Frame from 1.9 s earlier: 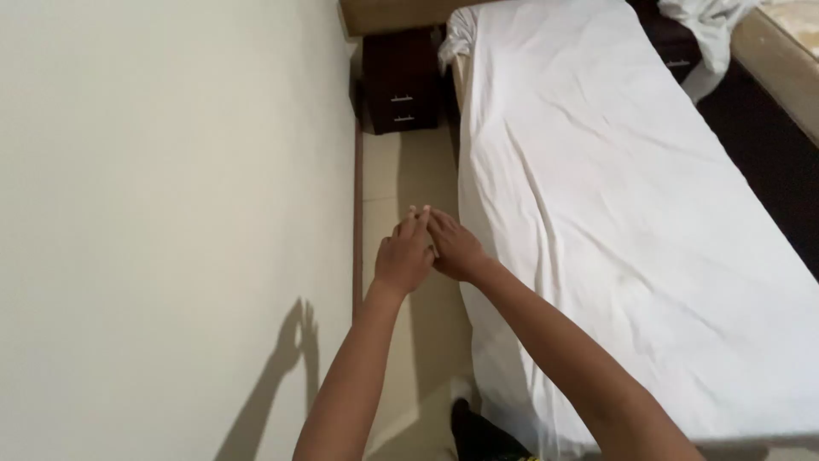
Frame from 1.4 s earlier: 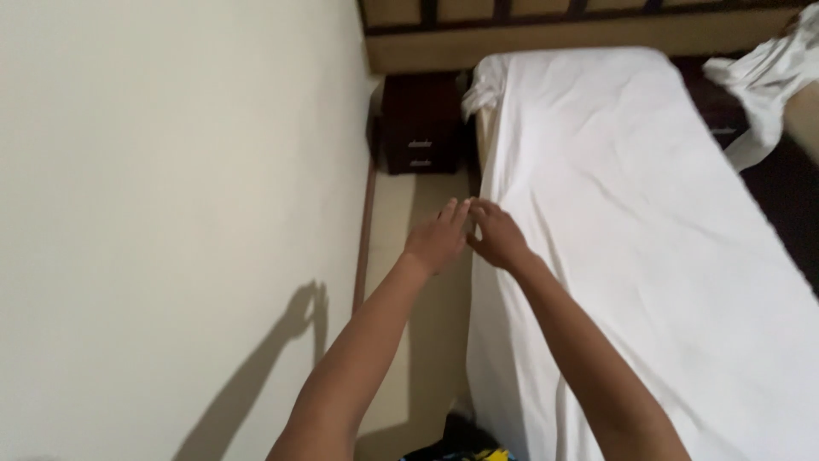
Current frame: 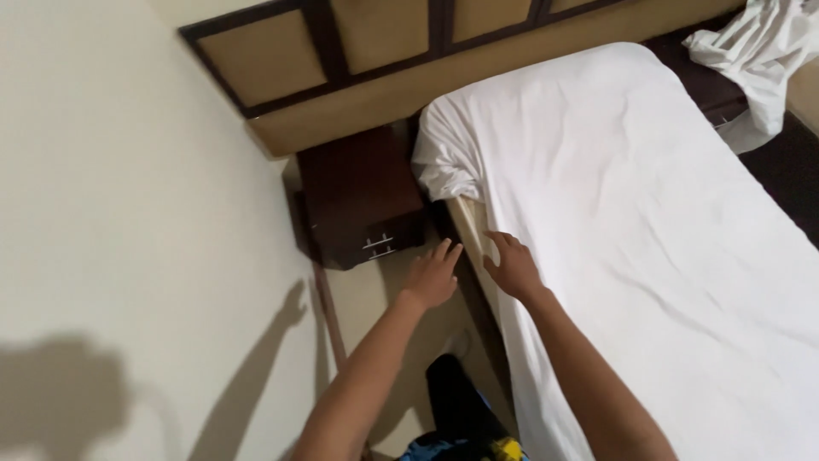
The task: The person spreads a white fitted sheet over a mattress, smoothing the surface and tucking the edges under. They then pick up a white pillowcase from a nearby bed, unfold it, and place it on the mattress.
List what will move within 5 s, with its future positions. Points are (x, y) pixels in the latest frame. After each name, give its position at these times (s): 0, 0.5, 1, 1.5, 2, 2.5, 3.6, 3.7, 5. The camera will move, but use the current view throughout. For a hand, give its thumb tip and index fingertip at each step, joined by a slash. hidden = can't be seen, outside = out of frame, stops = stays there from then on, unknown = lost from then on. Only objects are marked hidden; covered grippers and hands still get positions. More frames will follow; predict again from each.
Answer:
white bed sheet: (646, 243) (646, 243) (623, 224) (597, 232) (569, 215) (564, 213) (576, 235) (576, 234) (574, 226)
left hand: (454, 279)/(458, 245) (464, 215)/(466, 200) (479, 238)/(481, 227) (492, 224)/(494, 215) (446, 242)/(449, 239) (436, 255)/(442, 237) (487, 284)/(479, 259) (498, 275)/(489, 252) (444, 286)/(440, 275)
right hand: (486, 259)/(487, 232) (496, 227)/(498, 210) (503, 259)/(513, 244) (532, 249)/(533, 247) (486, 246)/(490, 228) (444, 280)/(448, 273) (449, 349)/(449, 339) (443, 331)/(444, 324) (499, 274)/(499, 255)

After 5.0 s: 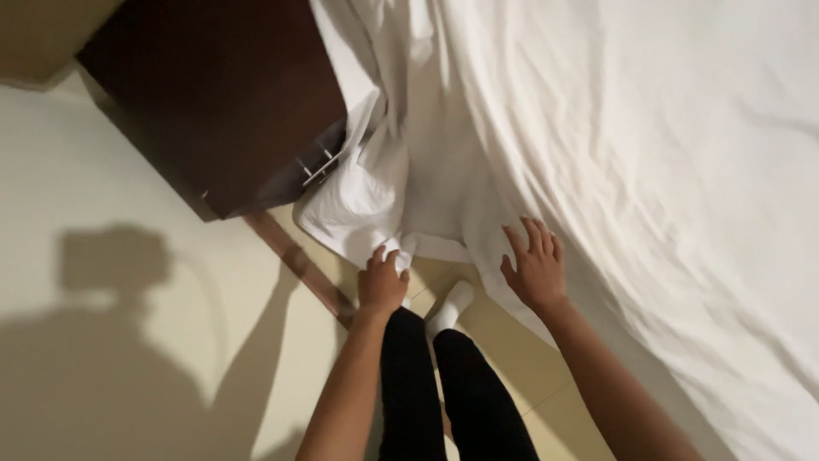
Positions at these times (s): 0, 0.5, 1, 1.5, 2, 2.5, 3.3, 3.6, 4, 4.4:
white bed sheet: (627, 166) (661, 193) (717, 198) (696, 163) (600, 169) (549, 184) (572, 170) (567, 192) (648, 260) (694, 274)
left hand: (406, 273)/(395, 251) (527, 222)/(531, 176) (550, 209)/(539, 162) (536, 234)/(522, 189) (507, 237)/(499, 196) (361, 212)/(348, 172) (369, 212)/(354, 173) (399, 235)/(382, 201) (486, 275)/(469, 253) (478, 220)/(445, 192)
right hand: (505, 259)/(506, 227) (587, 251)/(619, 221) (581, 273)/(615, 245) (577, 294)/(613, 262) (577, 288)/(604, 257) (387, 175)/(374, 139) (451, 132)/(452, 124) (420, 199)/(416, 182) (530, 324)/(536, 285) (543, 311)/(553, 271)

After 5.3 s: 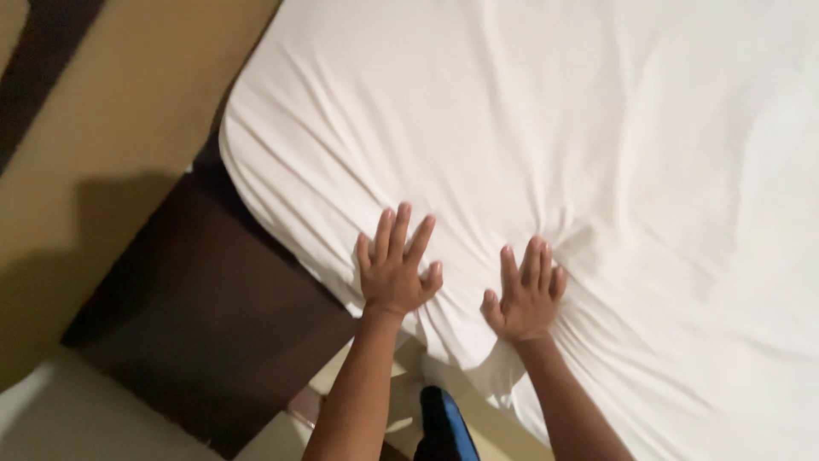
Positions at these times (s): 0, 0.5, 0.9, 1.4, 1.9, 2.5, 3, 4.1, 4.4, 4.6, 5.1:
white bed sheet: (563, 179) (570, 150) (571, 141) (576, 152) (541, 174) (481, 158) (492, 166) (513, 181) (545, 227) (543, 245) (534, 250)
left hand: (436, 258)/(430, 215) (429, 242)/(422, 197) (423, 244)/(420, 199) (423, 246)/(417, 199) (414, 214)/(414, 168) (281, 167)/(258, 141) (230, 174)/(245, 176) (317, 210)/(324, 233) (331, 233)/(332, 235) (410, 281)/(406, 270) (482, 289)/(488, 252)
right hand: (488, 288)/(509, 245) (483, 277)/(504, 235) (480, 280)/(500, 237) (477, 278)/(498, 236) (464, 251)/(491, 211) (378, 227)/(413, 182) (372, 241)/(400, 191) (400, 295)/(426, 258) (446, 340)/(456, 325) (474, 359)/(487, 334) (549, 346)/(575, 325)

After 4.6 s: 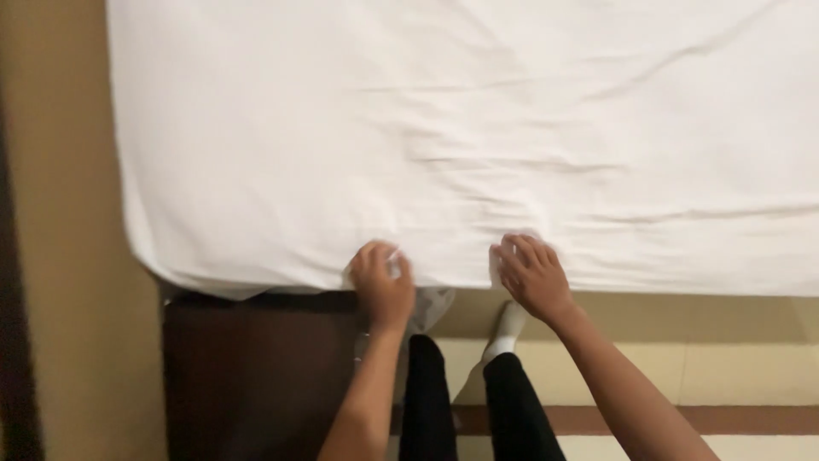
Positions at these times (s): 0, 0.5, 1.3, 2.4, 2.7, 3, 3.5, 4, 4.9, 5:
white bed sheet: (486, 141) (483, 150) (485, 119) (462, 124) (488, 120) (490, 108) (489, 129) (505, 146) (524, 144) (528, 138)
left hand: (399, 254)/(392, 248) (465, 215)/(445, 184) (465, 217)/(446, 188) (462, 206)/(440, 177) (459, 197)/(441, 164) (458, 189)/(442, 156) (457, 199)/(437, 166) (407, 200)/(379, 173) (448, 271)/(455, 276) (449, 279)/(454, 282)
right hand: (502, 271)/(495, 245) (562, 214)/(571, 180) (564, 216)/(574, 183) (559, 198)/(567, 161) (555, 195)/(568, 159) (553, 188)/(568, 151) (553, 192)/(564, 154) (506, 194)/(520, 156) (503, 267)/(484, 244) (503, 272)/(485, 254)

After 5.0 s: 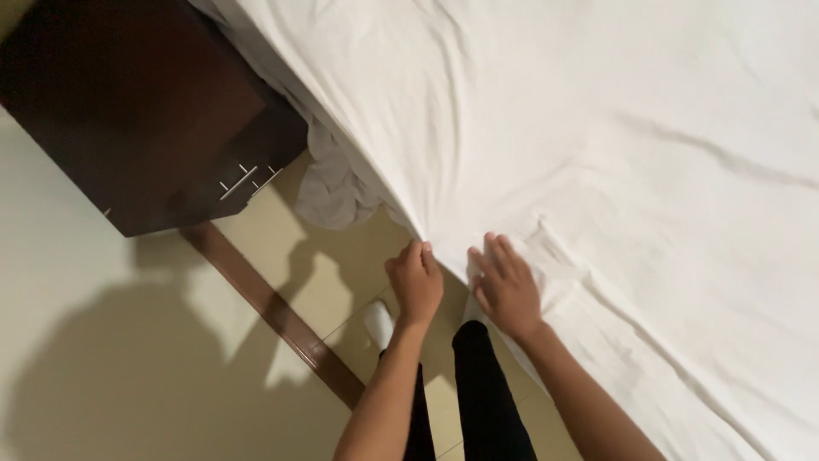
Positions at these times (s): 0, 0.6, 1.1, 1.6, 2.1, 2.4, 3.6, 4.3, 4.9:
white bed sheet: (589, 166) (562, 162) (566, 171) (605, 221) (625, 267) (640, 301) (719, 425) outside outside
left hand: (428, 244)/(429, 252) (411, 267)/(415, 284) (432, 280)/(428, 291) (448, 274)/(439, 292) (439, 294)/(440, 301) (488, 336)/(479, 349) (558, 441)/(545, 449) outside outside
right hand: (477, 280)/(473, 250) (465, 302)/(461, 268) (465, 317)/(460, 278) (480, 315)/(476, 275) (481, 334)/(476, 293) (521, 366)/(520, 329) outside/(593, 454) outside outside

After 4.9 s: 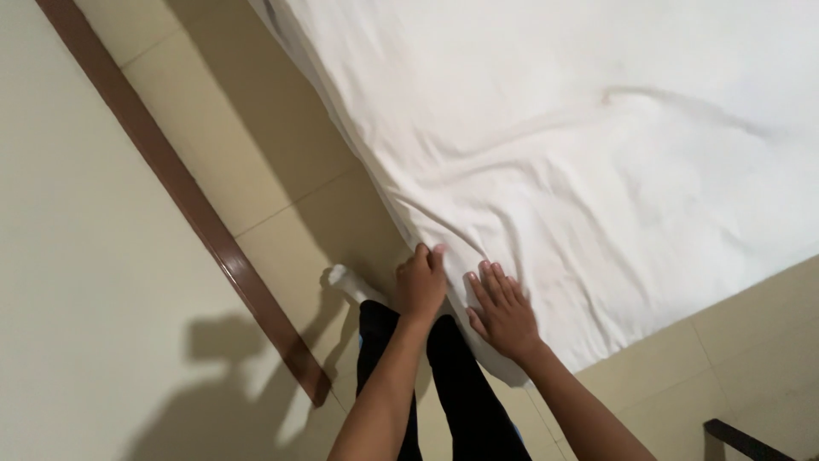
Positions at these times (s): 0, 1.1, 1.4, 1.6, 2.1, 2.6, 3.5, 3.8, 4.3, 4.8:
white bed sheet: (563, 141) (555, 186) (550, 191) (554, 197) (554, 178) (556, 171) (579, 175) stops
left hand: (446, 251)/(434, 263) (505, 332)/(485, 343) (480, 336)/(475, 343) (483, 339)/(476, 349) (504, 339)/(497, 341) (508, 349)/(502, 343) (531, 311)/(524, 276) (540, 342)/(534, 311) (546, 340)/(542, 310) (550, 339)/(546, 310)
right hand: (470, 311)/(474, 274) (526, 363)/(529, 343) (533, 355)/(533, 357) (519, 366)/(523, 365) (524, 343)/(526, 345) (514, 367)/(508, 363) (579, 277)/(594, 240) (588, 317)/(602, 280) (598, 313)/(611, 276) (602, 313)/(615, 277)

